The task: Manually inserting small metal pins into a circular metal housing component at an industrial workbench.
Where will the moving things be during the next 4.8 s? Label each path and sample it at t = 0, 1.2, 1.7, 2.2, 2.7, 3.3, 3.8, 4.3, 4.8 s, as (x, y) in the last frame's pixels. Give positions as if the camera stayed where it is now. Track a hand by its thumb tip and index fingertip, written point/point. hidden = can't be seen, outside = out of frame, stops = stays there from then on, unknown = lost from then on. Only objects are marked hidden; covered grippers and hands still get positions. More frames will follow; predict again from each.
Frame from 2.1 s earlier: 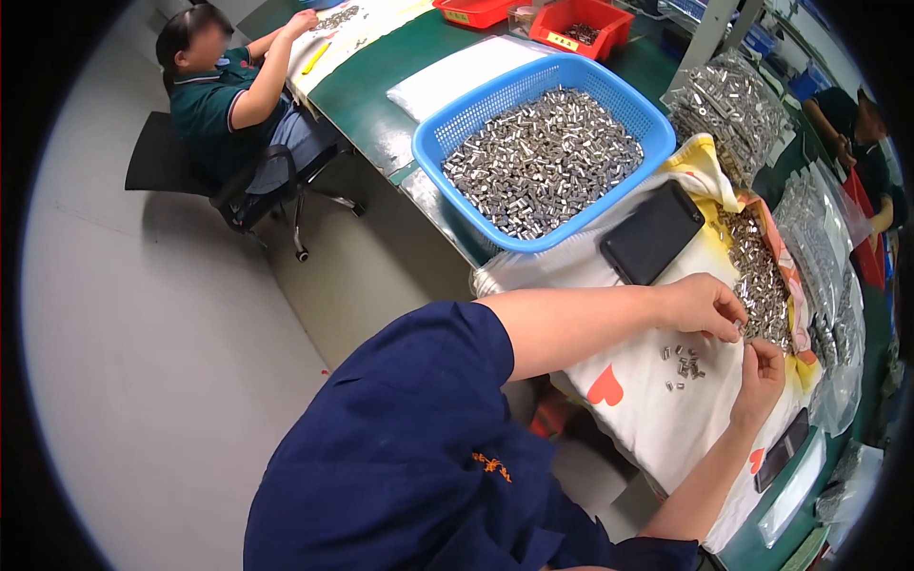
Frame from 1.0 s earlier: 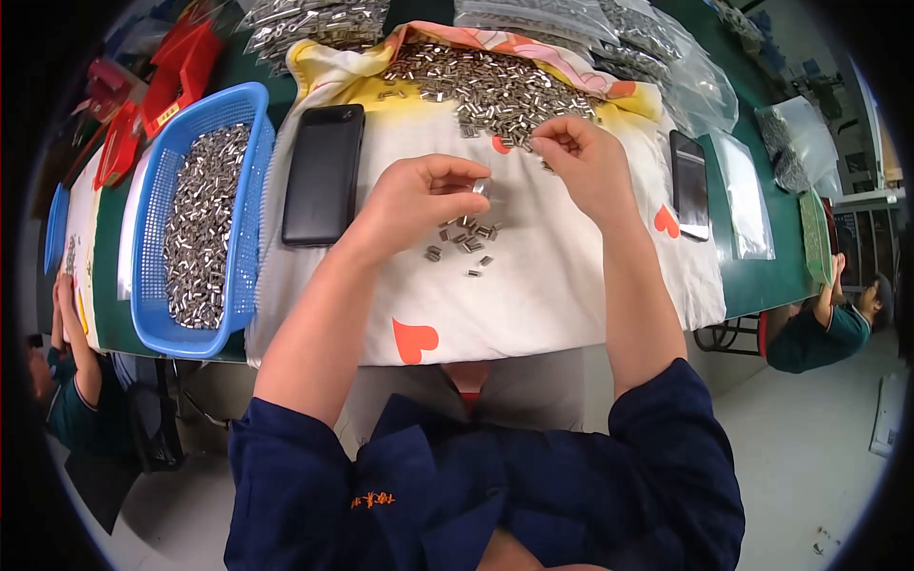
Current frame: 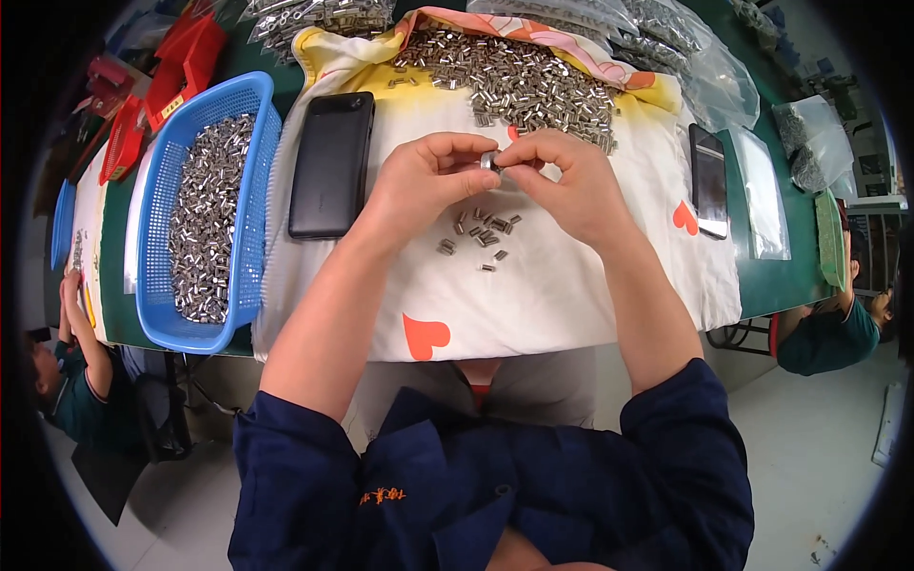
round metal housing: (488, 160) (501, 178) (489, 161) (490, 165) (502, 170) (516, 160) (236, 403) hidden hidden
left hand: (489, 175)/(489, 148) (496, 193)/(500, 169) (489, 177)/(490, 149) (495, 180)/(493, 156) (505, 186)/(504, 162) (507, 150)/(517, 138) (224, 387)/(235, 382) (165, 337)/(163, 318) (168, 358)/(165, 340)
right hand: (515, 171)/(510, 165) (534, 143)/(533, 143) (513, 169)/(509, 159) (514, 175)/(512, 167) (531, 136)/(527, 130) (530, 144)/(534, 133) (589, 125)/(590, 116) (639, 219)/(645, 211) (638, 219)/(643, 212)

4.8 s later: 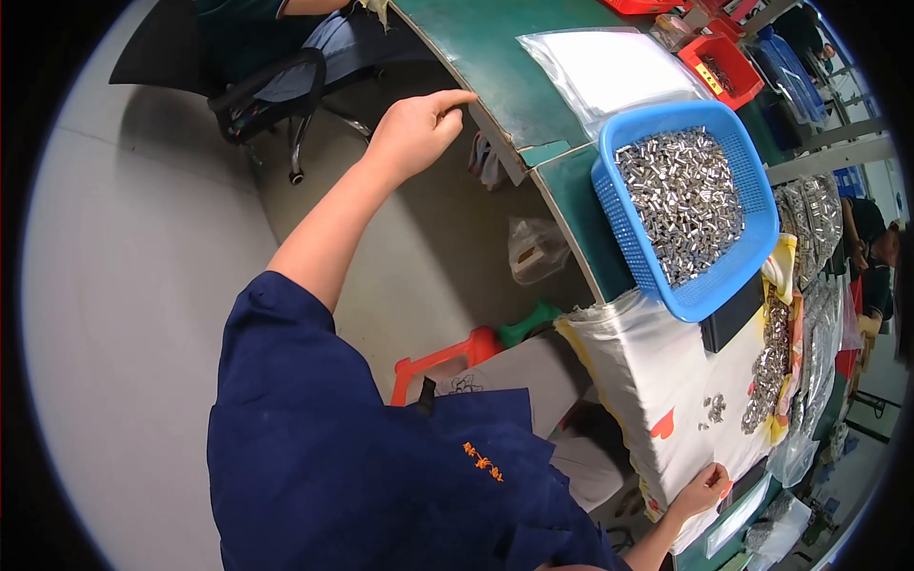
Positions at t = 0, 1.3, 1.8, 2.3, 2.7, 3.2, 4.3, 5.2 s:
round metal housing: hidden (613, 414) (742, 382) (747, 391) (747, 393) (747, 394) (732, 395) (738, 389)
small metal pin: hidden (757, 419) (757, 396) (751, 399) (755, 401) (748, 399) hidden hidden
left hand: (458, 118)/(470, 105) (613, 425)/(623, 413) (744, 384)/(749, 374) (746, 389)/(754, 381) (746, 393)/(755, 381) (745, 398)/(752, 386) (725, 399)/(735, 391) (735, 394)/(742, 382)
right hand: (714, 466)/(717, 466) (753, 425)/(757, 424) (752, 401)/(755, 399) (750, 403)/(753, 401) (755, 408)/(758, 402) (747, 408)/(750, 405) (741, 400)/(743, 398) (741, 404)/(743, 398)

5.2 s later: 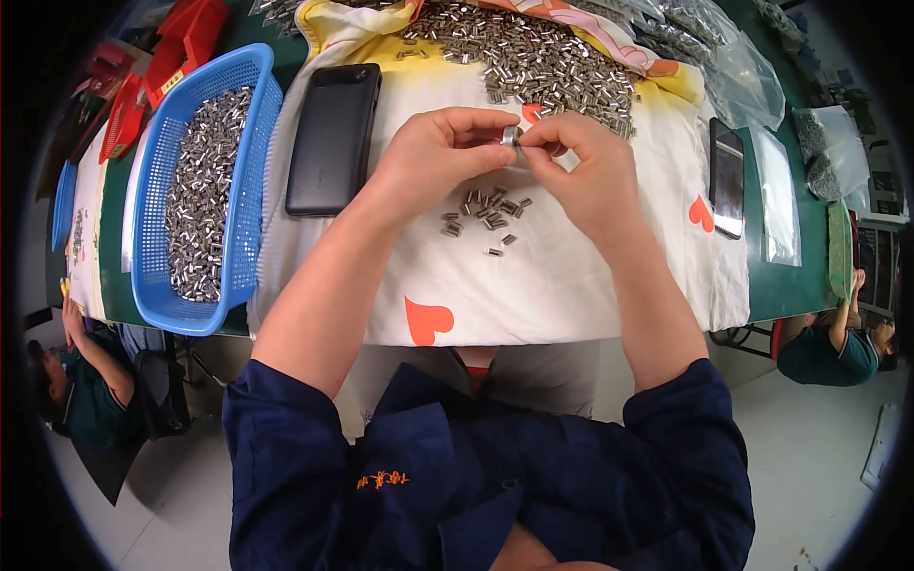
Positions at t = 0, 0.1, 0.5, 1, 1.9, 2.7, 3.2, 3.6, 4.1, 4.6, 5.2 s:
round metal housing: (510, 138) (510, 139) (516, 150) (514, 145) (517, 156) (509, 136) (507, 138) (514, 149) (511, 146) (513, 141) (521, 168)
small metal pin: hidden hidden hidden hidden hidden (535, 124) (514, 142) hidden hidden hidden hidden
left hand: (505, 154)/(511, 124) (505, 155)/(510, 124) (508, 169)/(517, 137) (509, 164)/(520, 134) (510, 173)/(521, 142) (503, 152)/(511, 123) (506, 154)/(511, 123) (506, 166)/(514, 135) (507, 161)/(515, 132) (509, 156)/(514, 128) (517, 181)/(525, 155)
right hand: (532, 147)/(528, 138) (529, 148)/(528, 138) (541, 143)/(539, 131) (546, 126)/(543, 120) (555, 134)/(552, 124) (546, 131)/(544, 122) (531, 152)/(530, 141) (589, 134)/(590, 123) (579, 140)/(580, 138) (532, 153)/(531, 143) (585, 117)/(584, 112)

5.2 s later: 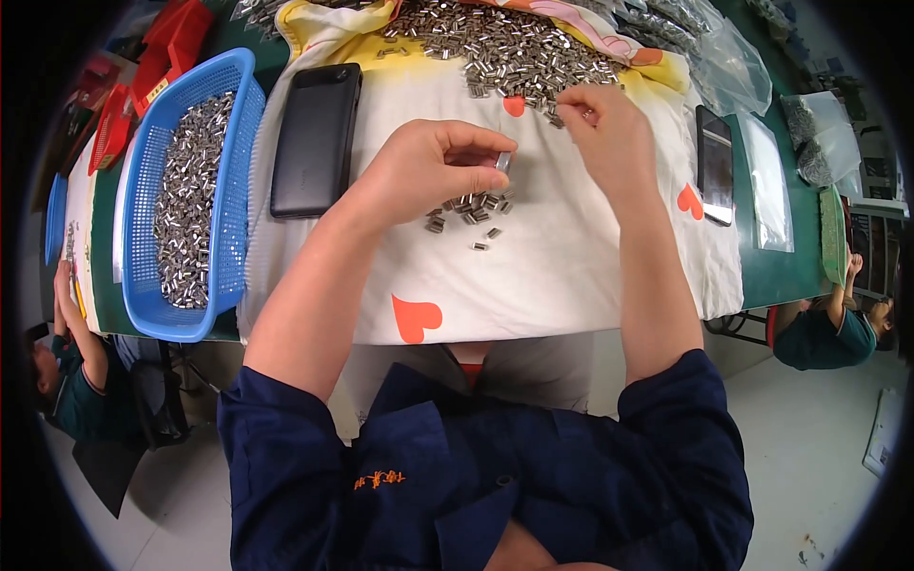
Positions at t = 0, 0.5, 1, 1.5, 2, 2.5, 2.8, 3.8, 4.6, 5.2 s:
round metal housing: (503, 161) (501, 154) (495, 135) (495, 140) (496, 146) (498, 149) (493, 134) (502, 147) (496, 133) (500, 143)
left hand: (499, 175)/(506, 149) (491, 172)/(504, 143) (491, 147)/(496, 120) (489, 155)/(499, 124) (492, 158)/(502, 132) (490, 166)/(503, 139) (488, 149)/(496, 124) (496, 161)/(506, 135) (491, 147)/(497, 118) (495, 157)/(503, 129)
right hand: (567, 108)/(566, 103) (563, 133)/(559, 126) (518, 144)/(510, 130) (516, 150)/(516, 137) (511, 149)/(516, 138) (554, 119)/(554, 114) (535, 129)/(533, 124) (536, 115)/(536, 107) (516, 142)/(514, 134) (537, 113)/(537, 100)

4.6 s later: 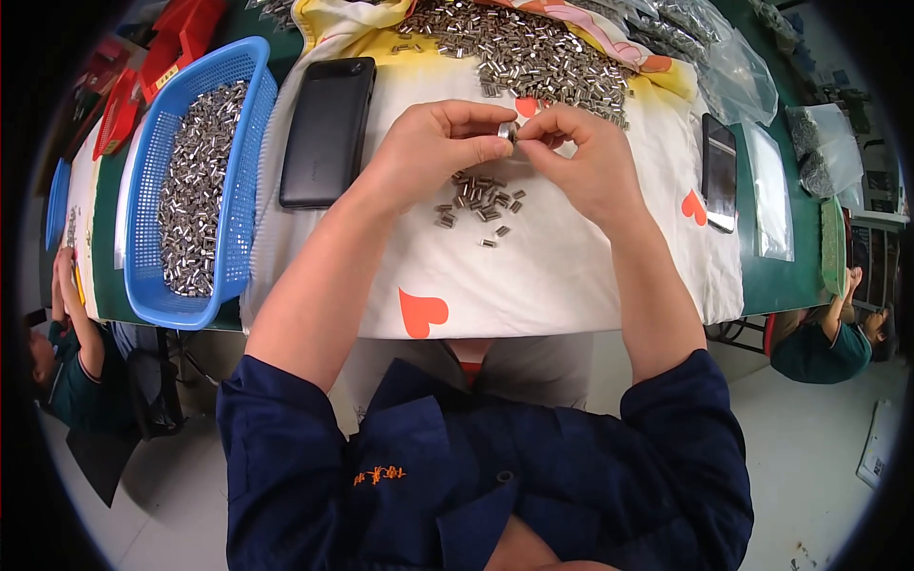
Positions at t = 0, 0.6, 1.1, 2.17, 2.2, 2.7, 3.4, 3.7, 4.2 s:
right hand: (527, 142)/(525, 135) (548, 115)/(548, 103) (541, 124)/(541, 116) (555, 112)/(554, 107) (555, 114)/(554, 107) (553, 125)/(542, 116) (525, 144)/(527, 134) (525, 142)/(527, 135) (580, 126)/(577, 126)

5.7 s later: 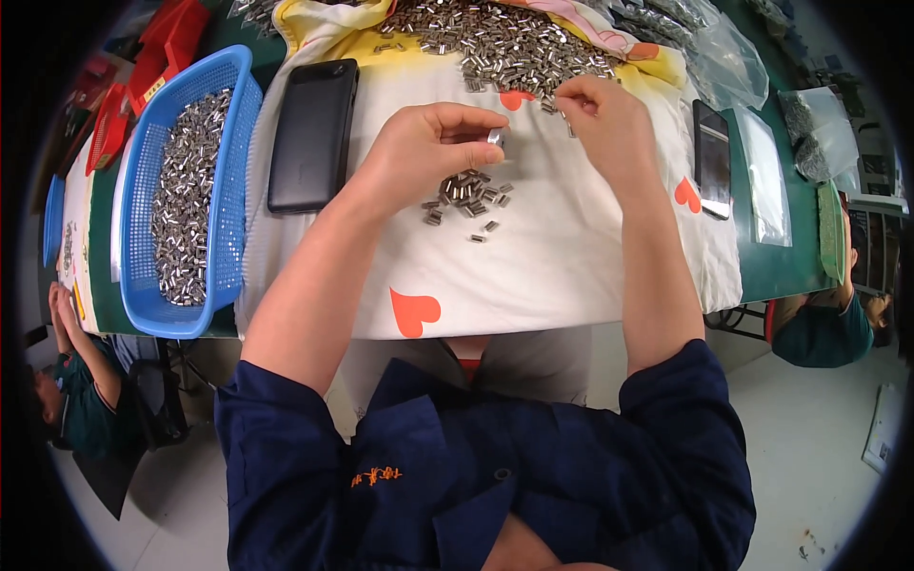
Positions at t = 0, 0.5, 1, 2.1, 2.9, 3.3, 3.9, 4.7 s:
left hand: (494, 151)/(501, 127) (490, 143)/(495, 117) (493, 141)/(497, 117) (486, 137)/(488, 112) (491, 159)/(496, 133) (492, 160)/(500, 135) unknown
right hand: (561, 104)/(564, 97) (539, 122)/(536, 115) (510, 137)/(510, 128) (518, 136)/(513, 129) (558, 108)/(556, 96) (562, 111)/(562, 107) (553, 107)/(557, 107) (511, 137)/(511, 129)

